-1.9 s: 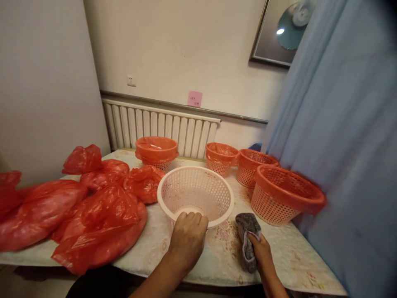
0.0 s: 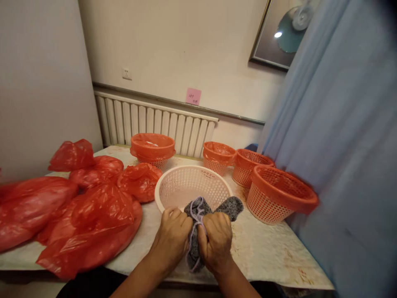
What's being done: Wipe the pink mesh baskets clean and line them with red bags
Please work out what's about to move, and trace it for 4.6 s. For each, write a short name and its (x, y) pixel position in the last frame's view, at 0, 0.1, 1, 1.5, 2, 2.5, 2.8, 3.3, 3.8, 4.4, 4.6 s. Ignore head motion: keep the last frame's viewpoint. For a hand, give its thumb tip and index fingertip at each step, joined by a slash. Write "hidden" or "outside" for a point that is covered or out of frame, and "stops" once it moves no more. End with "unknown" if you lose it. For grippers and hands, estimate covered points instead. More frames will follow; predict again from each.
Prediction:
unlined pale pink mesh basket: (194, 204) (196, 202) (195, 201) (196, 202) (196, 204) (199, 202) (198, 202) (197, 202) (200, 202) stops
grey cloth with purple trim: (207, 223) (209, 222) (207, 218) (216, 215) (215, 214) (210, 220) (223, 208) (210, 218) (218, 216) (218, 215) (213, 224)
left hand: (190, 226)/(192, 233) (191, 222)/(191, 229) (188, 222)/(190, 228) (190, 220)/(188, 225) (187, 219)/(185, 222) (192, 222)/(193, 226) (191, 218)/(189, 223) (186, 219)/(186, 224) (191, 217)/(193, 222) (191, 220)/(189, 223) (190, 222)/(191, 228)
right hand: (202, 224)/(202, 231) (206, 223)/(205, 229) (200, 218)/(200, 226) (220, 216)/(217, 219) (218, 212)/(215, 221) (212, 218)/(212, 227) (228, 205)/(225, 212) (212, 214)/(211, 224) (222, 213)/(221, 220) (223, 214)/(219, 222) (207, 225)/(206, 226)

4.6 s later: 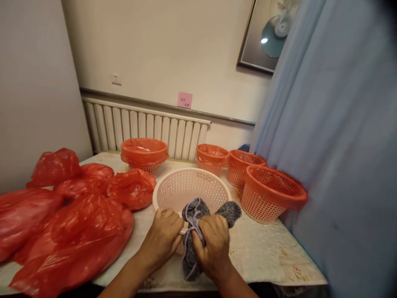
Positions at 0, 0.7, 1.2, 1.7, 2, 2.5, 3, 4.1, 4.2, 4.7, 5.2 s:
unlined pale pink mesh basket: (192, 207) (192, 209) (203, 219) (203, 219) (203, 219) (201, 219) (202, 219) (201, 222) stops
grey cloth with purple trim: (203, 228) (235, 197) (227, 211) (219, 218) (201, 222) (221, 216) (226, 226) (205, 222) (206, 222) (225, 218) (224, 229)
left hand: (181, 229)/(181, 235) (180, 219)/(179, 226) (179, 215)/(177, 226) (184, 227)/(188, 230) (182, 228)/(188, 224) (186, 230)/(188, 237) (185, 232)/(188, 234) (188, 250)/(194, 237) (191, 244)/(197, 229) (190, 243)/(194, 229) (190, 246)/(194, 232)
right hand: (197, 230)/(197, 231) (244, 194)/(239, 200) (237, 203)/(232, 207) (211, 214)/(206, 204) (186, 229)/(180, 217) (217, 214)/(214, 202) (225, 227)/(222, 217) (195, 217)/(187, 209) (196, 217)/(188, 208) (222, 210)/(218, 206) (223, 228)/(219, 221)

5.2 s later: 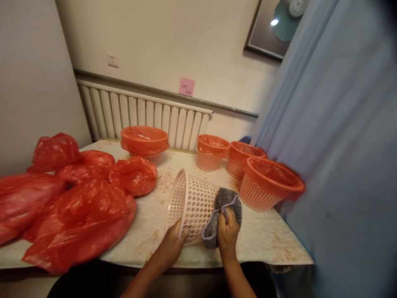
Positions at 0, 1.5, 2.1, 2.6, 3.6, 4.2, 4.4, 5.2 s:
grey cloth with purple trim: (223, 215) (227, 206) (210, 217) (205, 206) (228, 216) (203, 202) (204, 204) (231, 212)
left hand: (190, 229)/(194, 217) (192, 230)/(196, 216) (192, 231)/(198, 217) (193, 246)/(198, 233) (195, 235)/(201, 218) (191, 241)/(198, 233) (193, 242)/(200, 230) (192, 234)/(199, 215)
right hand: (222, 214)/(219, 208) (225, 198)/(223, 193) (204, 220)/(198, 211) (198, 199)/(190, 190) (229, 214)/(228, 208) (195, 194)/(188, 187) (196, 196)/(189, 189) (233, 209)/(232, 205)

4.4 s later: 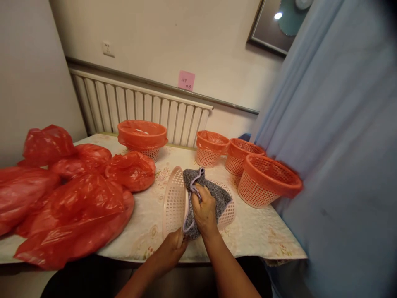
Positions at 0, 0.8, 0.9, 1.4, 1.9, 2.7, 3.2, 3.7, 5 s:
grey cloth with purple trim: (204, 200) (230, 208) (224, 213) (203, 201) (208, 199) (203, 213) (203, 201) (229, 200) (205, 203)
left hand: (192, 238)/(199, 226) (192, 230)/(198, 212) (193, 230)/(199, 213) (193, 239)/(199, 228) (195, 223)/(199, 208) (196, 234)/(201, 222) (197, 232)/(202, 218) (193, 227)/(199, 209) (202, 224)/(205, 209)
right hand: (196, 193)/(189, 185) (232, 206)/(231, 202) (224, 212)/(223, 207) (195, 196)/(188, 188) (205, 192)/(200, 187) (196, 218)/(189, 211) (196, 195)/(189, 187) (228, 191)/(226, 189) (199, 197)/(192, 191)

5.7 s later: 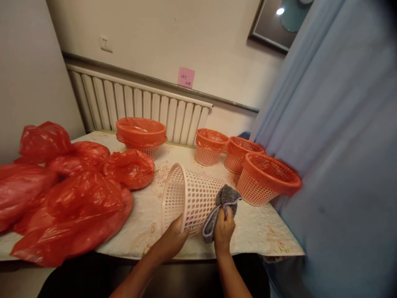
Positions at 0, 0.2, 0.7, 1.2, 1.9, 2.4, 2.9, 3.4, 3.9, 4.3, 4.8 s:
grey cloth with purple trim: (221, 211) (207, 211) (200, 203) (201, 203) (222, 201) (213, 215) (199, 195) (204, 200) (227, 208) (199, 208) (200, 203)
left hand: (192, 226)/(200, 211) (195, 226)/(200, 214) (193, 234)/(199, 230) (197, 226)/(200, 209) (188, 229)/(195, 212) (190, 229)/(197, 216) (190, 230)/(196, 218) (195, 221)/(199, 201) (189, 229)/(195, 210) (192, 232)/(199, 217) (195, 231)/(199, 213)
right hand: (222, 210)/(220, 206) (201, 215)/(195, 209) (194, 200)/(186, 193) (195, 202)/(187, 197) (221, 196)/(217, 194) (208, 219)/(204, 212) (193, 189)/(187, 185) (199, 194)/(193, 192) (229, 205)/(227, 201) (194, 211)/(185, 206) (194, 200)/(186, 195)

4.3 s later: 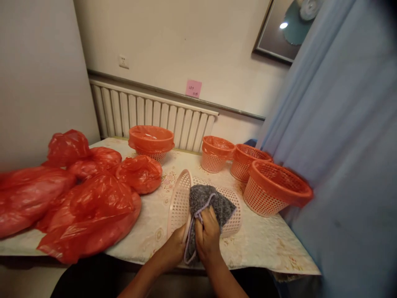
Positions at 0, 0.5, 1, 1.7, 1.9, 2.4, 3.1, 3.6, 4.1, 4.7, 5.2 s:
unlined pale pink mesh basket: (203, 209) (203, 211) (201, 210) (200, 209) (201, 208) (203, 210) (201, 208) (200, 208) (197, 208) (193, 201) (187, 195)
grey cloth with purple trim: (207, 214) (208, 209) (232, 209) (212, 220) (207, 209) (209, 207) (232, 209) (219, 222) (204, 202) (199, 198) (196, 190)
left hand: (200, 238)/(207, 224) (203, 237)/(207, 219) (195, 235)/(201, 213) (199, 235)/(205, 218) (199, 235)/(205, 220) (202, 233)/(206, 216) (194, 230)/(200, 212) (195, 230)/(201, 215) (192, 230)/(201, 219) (189, 227)/(197, 219) (186, 210)/(190, 207)
right hand: (201, 217)/(193, 211) (202, 205)/(194, 200) (228, 201)/(225, 198) (205, 226)/(199, 220) (200, 209)/(193, 204) (202, 202)/(196, 196) (233, 202)/(231, 198) (213, 226)/(209, 220) (197, 197)/(191, 192) (195, 192)/(191, 190) (192, 184)/(190, 181)

